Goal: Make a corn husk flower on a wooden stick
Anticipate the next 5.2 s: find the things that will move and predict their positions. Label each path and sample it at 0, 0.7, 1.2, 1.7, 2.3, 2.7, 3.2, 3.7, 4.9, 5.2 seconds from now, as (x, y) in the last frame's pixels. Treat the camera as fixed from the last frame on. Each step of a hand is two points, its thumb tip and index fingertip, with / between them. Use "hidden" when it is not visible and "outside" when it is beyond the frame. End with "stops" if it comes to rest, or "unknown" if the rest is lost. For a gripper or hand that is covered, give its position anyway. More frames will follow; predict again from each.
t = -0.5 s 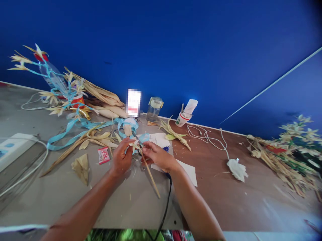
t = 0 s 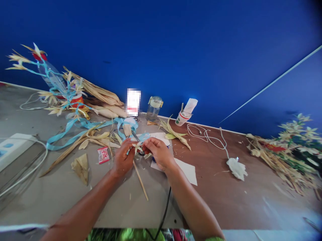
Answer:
small corn husk flower: (138, 147) (139, 147) (139, 147) (140, 143) (138, 144) (137, 144) (137, 145) (129, 141) (133, 142) (133, 143)
left hand: (134, 147)/(139, 146) (136, 147)/(140, 149) (135, 147)/(139, 148) (134, 146)/(138, 145) (133, 144)/(137, 145) (133, 145)/(136, 144) (133, 145)/(136, 144) (129, 142)/(131, 141) (133, 141)/(135, 144) (134, 141)/(135, 145)
right hand: (143, 141)/(144, 147) (142, 143)/(143, 148) (148, 142)/(144, 143) (148, 141)/(152, 145) (150, 138)/(153, 146) (153, 139)/(153, 145) (163, 144)/(163, 150) (146, 154)/(143, 154) (136, 140)/(133, 141) (136, 139)/(134, 141)

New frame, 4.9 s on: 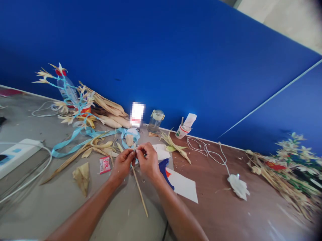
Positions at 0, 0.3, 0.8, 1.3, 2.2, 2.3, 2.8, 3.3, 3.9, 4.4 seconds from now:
left hand: (136, 152)/(138, 154) (137, 151)/(138, 156) (135, 151)/(136, 157) (130, 146)/(130, 148) (136, 151)/(136, 155) (136, 151)/(137, 155) (137, 152)/(137, 156) (137, 153)/(137, 156) (139, 152)/(138, 157) (140, 151)/(138, 153)
right hand: (139, 150)/(136, 152) (139, 150)/(137, 152) (138, 152)/(136, 155) (138, 153)/(135, 156) (139, 151)/(135, 151) (139, 151)/(136, 152) (139, 153)/(136, 155) (139, 155)/(136, 156) (141, 149)/(142, 151) (148, 144)/(148, 144)

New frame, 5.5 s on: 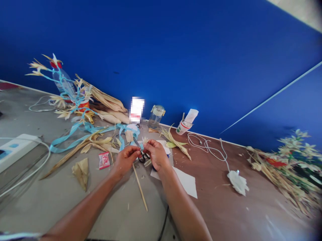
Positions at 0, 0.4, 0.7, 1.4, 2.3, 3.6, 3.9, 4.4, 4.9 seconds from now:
small corn husk flower: (144, 142) (147, 141) (149, 139) (157, 138) (168, 134) hidden hidden hidden hidden
light blue ribbon: (121, 139) (121, 139) (121, 139) (121, 139) (121, 139) (121, 139) (121, 139) (121, 139) (146, 139)
left hand: (142, 151)/(141, 151) (143, 151)/(142, 152) (142, 150)/(141, 151) (134, 144)/(133, 150) (130, 145)/(132, 143) (132, 146)/(134, 147) (132, 146)/(134, 147) (131, 145)/(133, 148) (133, 147)/(133, 141)
right hand: (142, 144)/(145, 146) (144, 143)/(147, 145) (147, 142)/(149, 144) (156, 138)/(160, 136) (173, 138)/(172, 135) (172, 148)/(172, 152) (184, 142)/(186, 144) (148, 142)/(148, 134) (153, 130)/(152, 126)

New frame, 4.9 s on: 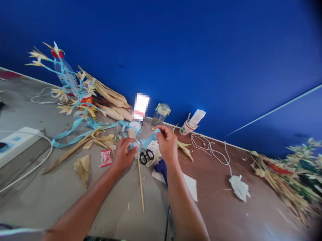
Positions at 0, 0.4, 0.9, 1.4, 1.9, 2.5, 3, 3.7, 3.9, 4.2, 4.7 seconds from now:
light blue ribbon: (149, 139) (160, 137) (211, 137) (217, 78) (188, 105) (128, 151) (141, 138) (138, 141) (130, 144) (137, 145) (139, 151)
left hand: (135, 146)/(136, 140) (137, 149)/(138, 140) (133, 145)/(134, 138) (140, 151)/(142, 143) (131, 142)/(134, 136) (131, 142)/(134, 142) (136, 146)/(138, 145) (131, 142)/(136, 143) (132, 143)/(132, 142) (140, 149)/(137, 147) (138, 148)/(144, 148)
right hand: (158, 132)/(156, 127) (166, 132)/(158, 125) (211, 116)/(202, 93) (246, 67)/(195, 45) (196, 88)/(177, 85) (147, 132)/(147, 127) (142, 142)/(144, 133) (142, 148)/(139, 139) (138, 153)/(135, 143) (137, 152)/(138, 143) (147, 146)/(146, 145)

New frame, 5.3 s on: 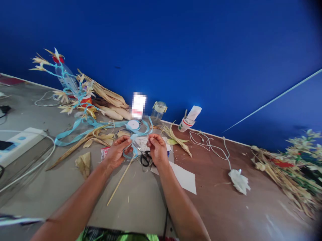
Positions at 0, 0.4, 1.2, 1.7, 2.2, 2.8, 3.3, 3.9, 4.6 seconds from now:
light blue ribbon: (133, 147) (134, 148) (136, 134) stops
pale green corn husk: (173, 141) (173, 141) (173, 141) (173, 141) (173, 141) (173, 141) (173, 141) (172, 140) (171, 131)
long tan corn husk: (183, 145) (183, 145) (183, 145) (183, 145) (183, 145) (183, 145) (183, 145) (183, 145) (169, 129)
left hand: (133, 140)/(130, 141) (134, 142)/(131, 141) (126, 136)/(124, 132) (122, 136)/(126, 136) (123, 135)/(126, 137) (128, 137)/(131, 137) (128, 137)/(129, 137) (133, 140)/(134, 142) (132, 140)/(133, 141)
right hand: (150, 138)/(150, 136) (154, 136)/(152, 137) (161, 136)/(161, 131) (145, 142)/(143, 140) (146, 142)/(144, 141) (146, 138)/(143, 139) (136, 148)/(133, 149) (169, 143)/(169, 139) (175, 132)/(173, 132)

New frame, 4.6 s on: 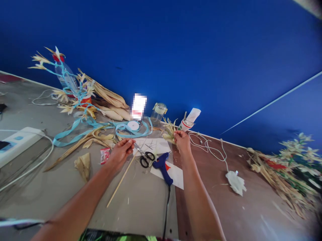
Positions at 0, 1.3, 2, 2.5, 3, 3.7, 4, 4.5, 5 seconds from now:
pale green corn husk: (171, 133) (179, 123) (134, 137) (138, 136) (141, 136) (151, 135) (173, 130) (171, 140) (171, 140)
left hand: (133, 141)/(134, 142) (116, 132)/(117, 133) (137, 144)/(136, 144) (138, 143)/(136, 148) (141, 147)/(138, 149) (136, 143)/(136, 147) (135, 142)/(134, 144) (139, 144)/(136, 146) (141, 150)/(140, 149)
right hand: (175, 133)/(173, 133) (181, 124)/(182, 123) (146, 141)/(145, 132) (138, 144)/(138, 142) (136, 144)/(138, 141) (155, 136)/(150, 140) (174, 133)/(169, 134) (150, 139)/(149, 140) (142, 143)/(142, 148)

